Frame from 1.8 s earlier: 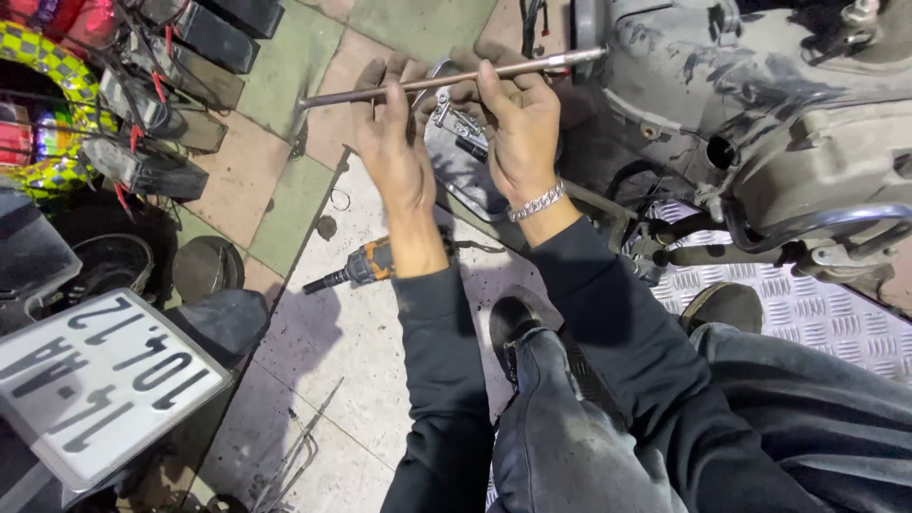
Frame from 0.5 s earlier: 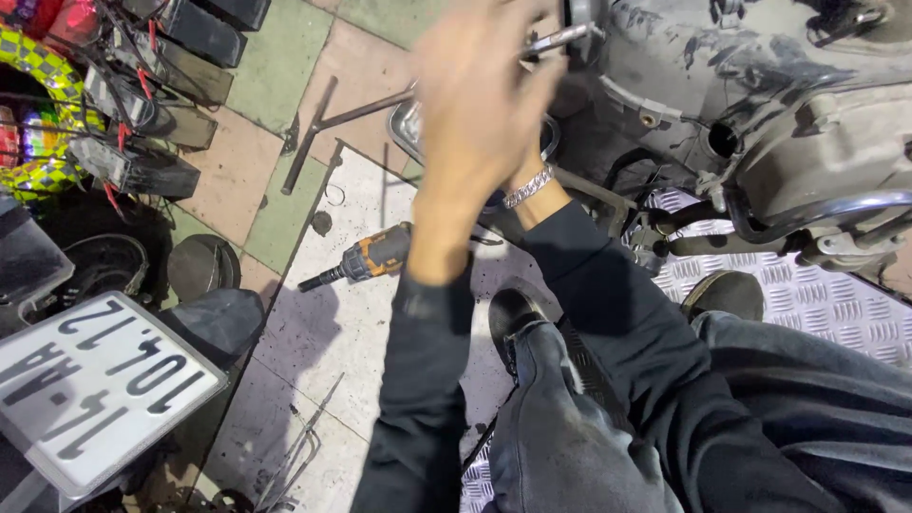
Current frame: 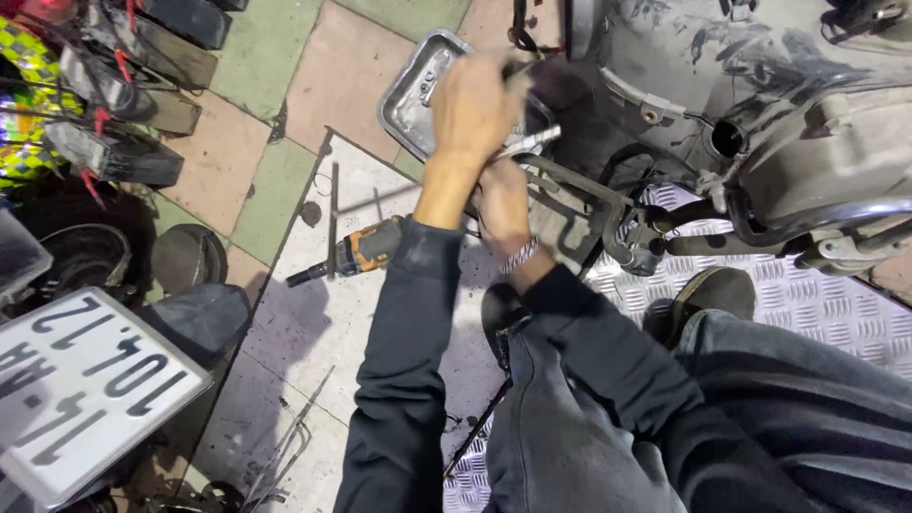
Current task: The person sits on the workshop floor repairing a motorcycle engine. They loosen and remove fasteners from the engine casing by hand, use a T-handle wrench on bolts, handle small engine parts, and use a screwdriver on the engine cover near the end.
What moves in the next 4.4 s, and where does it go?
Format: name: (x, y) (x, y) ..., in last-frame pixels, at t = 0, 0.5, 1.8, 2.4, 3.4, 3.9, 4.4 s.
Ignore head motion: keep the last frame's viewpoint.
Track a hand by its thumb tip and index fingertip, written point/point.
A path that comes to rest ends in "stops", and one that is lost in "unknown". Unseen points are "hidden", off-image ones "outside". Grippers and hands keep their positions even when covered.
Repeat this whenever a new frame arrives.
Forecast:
T-handle socket wrench: (420, 182) (481, 212) outside outside outside outside outside
left hand: (524, 79)/(523, 59) (522, 128)/(506, 100) (836, 314)/(853, 251) outside outside outside outside
right hand: (473, 152)/(468, 135) (531, 192)/(506, 201) outside outside outside outside outside

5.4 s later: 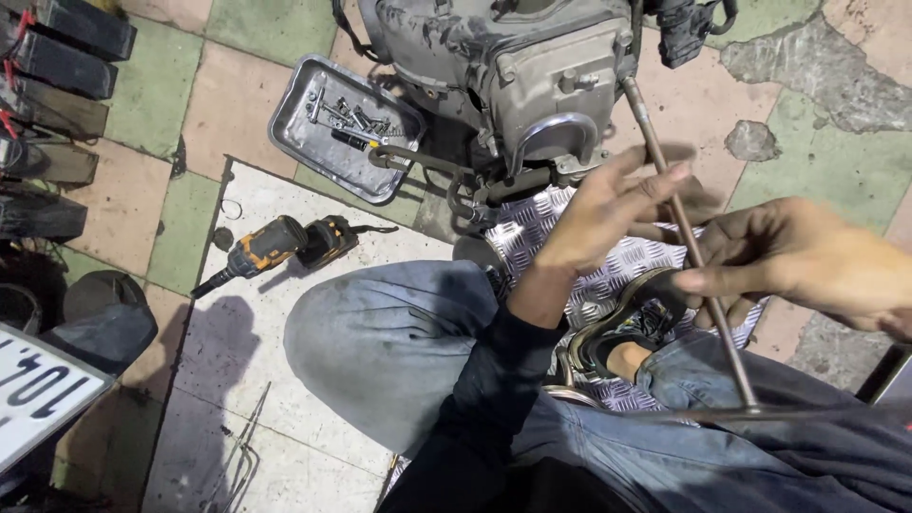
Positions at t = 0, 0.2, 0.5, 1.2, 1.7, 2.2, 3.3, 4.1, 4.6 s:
T-handle socket wrench: (687, 235) (678, 243) (677, 242) (679, 240) (695, 252) (669, 387) (598, 271) (582, 302) (578, 305)
left hand: (672, 181)/(694, 160) (668, 177)/(675, 166) (646, 161)/(683, 133) (677, 168)/(635, 121) (687, 161)/(628, 95) (597, 233)/(579, 226) (659, 276)/(652, 271) (633, 262)/(608, 253) (613, 256)/(599, 258)
right hand: (696, 280)/(704, 273) (684, 276)/(702, 286) (685, 271)/(676, 279) (666, 278)/(682, 284) (693, 271)/(698, 282) (671, 406)/(665, 397) (624, 283)/(622, 272) (620, 307)/(622, 306) (620, 310)/(620, 309)

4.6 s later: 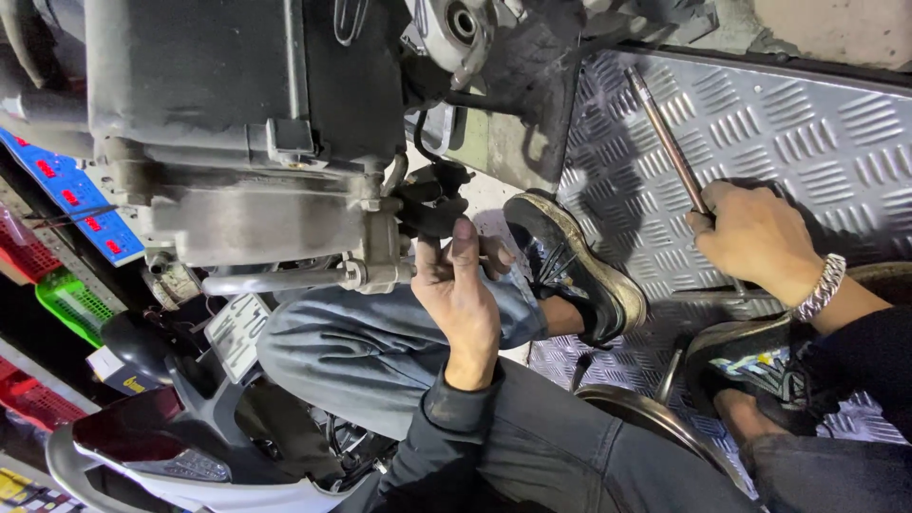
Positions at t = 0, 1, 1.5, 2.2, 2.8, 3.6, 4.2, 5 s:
T-handle socket wrench: (690, 185) (691, 174) (712, 169) (732, 183) (669, 186) (546, 193) stops
left hand: (462, 229)/(468, 221) (484, 248)/(470, 229) (305, 293)/(379, 227) (369, 276)/(435, 243) (365, 292)/(396, 266) (368, 236)/(368, 210) (325, 233)/(330, 210) (282, 90)/(267, 66)
right hand: (691, 223)/(711, 215) (692, 219)/(713, 212) (706, 217)/(727, 204) (720, 230)/(742, 216) (222, 117)/(254, 53) outside (116, 155)/(111, 129) (145, 200)/(126, 131)

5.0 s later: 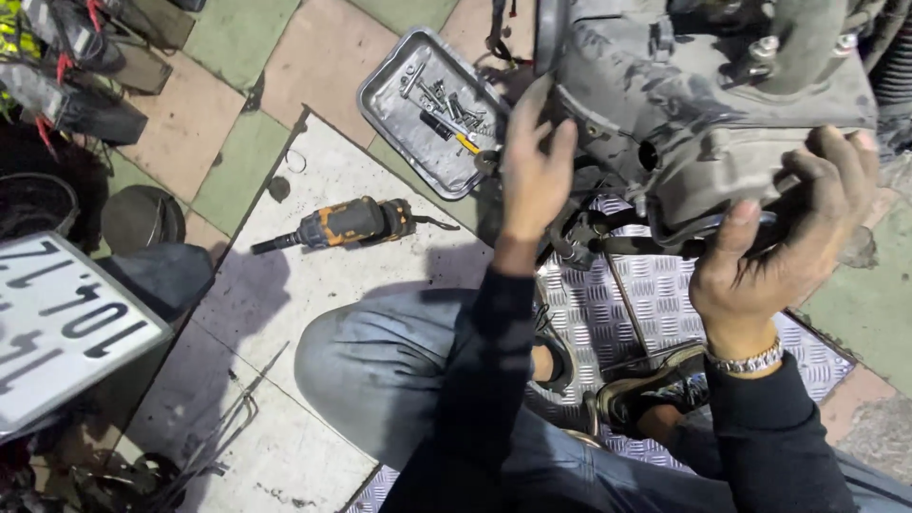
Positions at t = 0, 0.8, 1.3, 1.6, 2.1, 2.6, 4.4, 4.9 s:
left hand: (562, 126)/(534, 88) (550, 51)/(556, 82) (535, 49)/(537, 64) (553, 6)/(543, 12) (522, 21)/(527, 27) (520, 93)/(531, 97) (570, 80)/(589, 75) (578, 122)/(569, 150)
right hand: (744, 193)/(792, 148) (730, 177)/(782, 124) (739, 158)/(784, 103) (728, 121)/(775, 87) (724, 127)/(769, 105) unknown

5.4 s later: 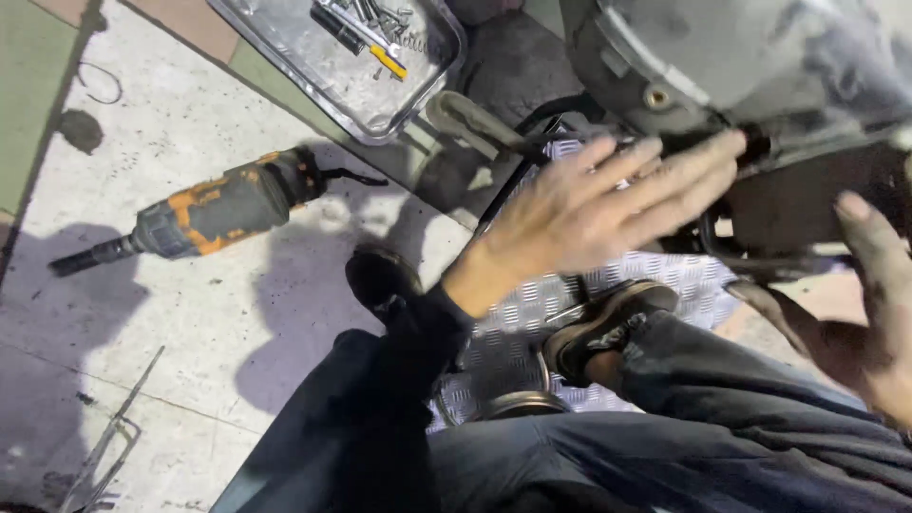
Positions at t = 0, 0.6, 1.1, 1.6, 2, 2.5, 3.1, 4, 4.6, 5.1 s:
black valve with rubber hoses: (520, 147) (520, 147) (520, 147) (520, 147) (520, 147) (520, 147) (520, 147) (695, 382) (552, 250) (522, 197)
left hand: (660, 170)/(721, 160) (696, 160)/(720, 153) (678, 177)/(708, 170) (623, 223)/(581, 180) (558, 211)/(523, 192) (542, 281)/(509, 254) (536, 287)/(517, 260) (584, 346)/(572, 311) (557, 209)/(585, 208) (666, 249)/(669, 221)
right hand: (757, 285)/(844, 212) (738, 247)/(822, 188) (734, 269)/(809, 214) (651, 379)/(667, 337) (521, 370)/(520, 314) (499, 481)/(487, 467) (511, 449)/(507, 426) (485, 473)/(474, 452) (678, 489)/(665, 435) (806, 358)/(830, 319)

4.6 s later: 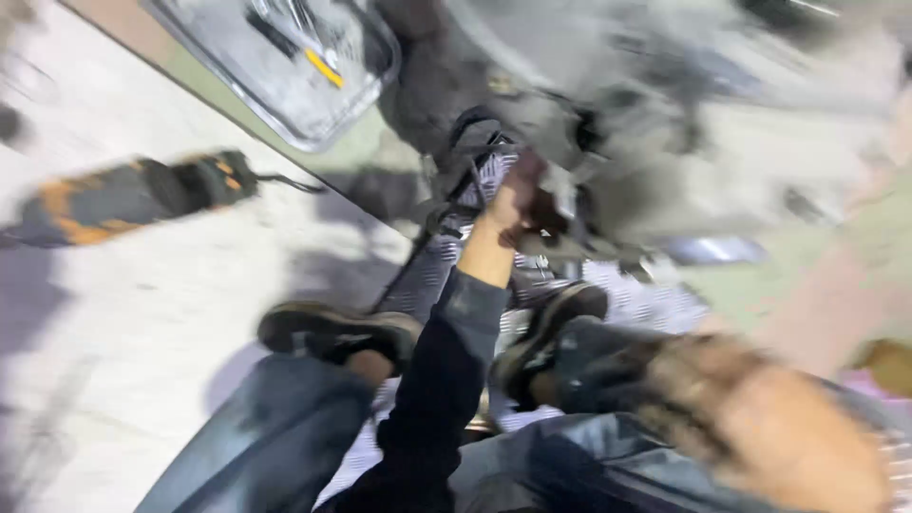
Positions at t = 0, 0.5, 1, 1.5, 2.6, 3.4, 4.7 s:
yellow and black screwdriver: (302, 50) hidden hidden hidden outside (891, 318) (851, 268)
black valve with rubber hoses: (549, 221) (650, 219) (655, 267) (738, 288) (517, 147) (517, 147) hidden
left hand: (547, 162)/(576, 160) (646, 165)/(651, 141) (623, 216)/(623, 185) (685, 264)/(684, 233) outside (902, 324)/(892, 319) outside
right hand: (661, 432)/(649, 378) (801, 295)/(828, 252) (874, 281)/(895, 232) (884, 296)/(884, 253) (569, 278)/(561, 249) outside outside/(902, 280)

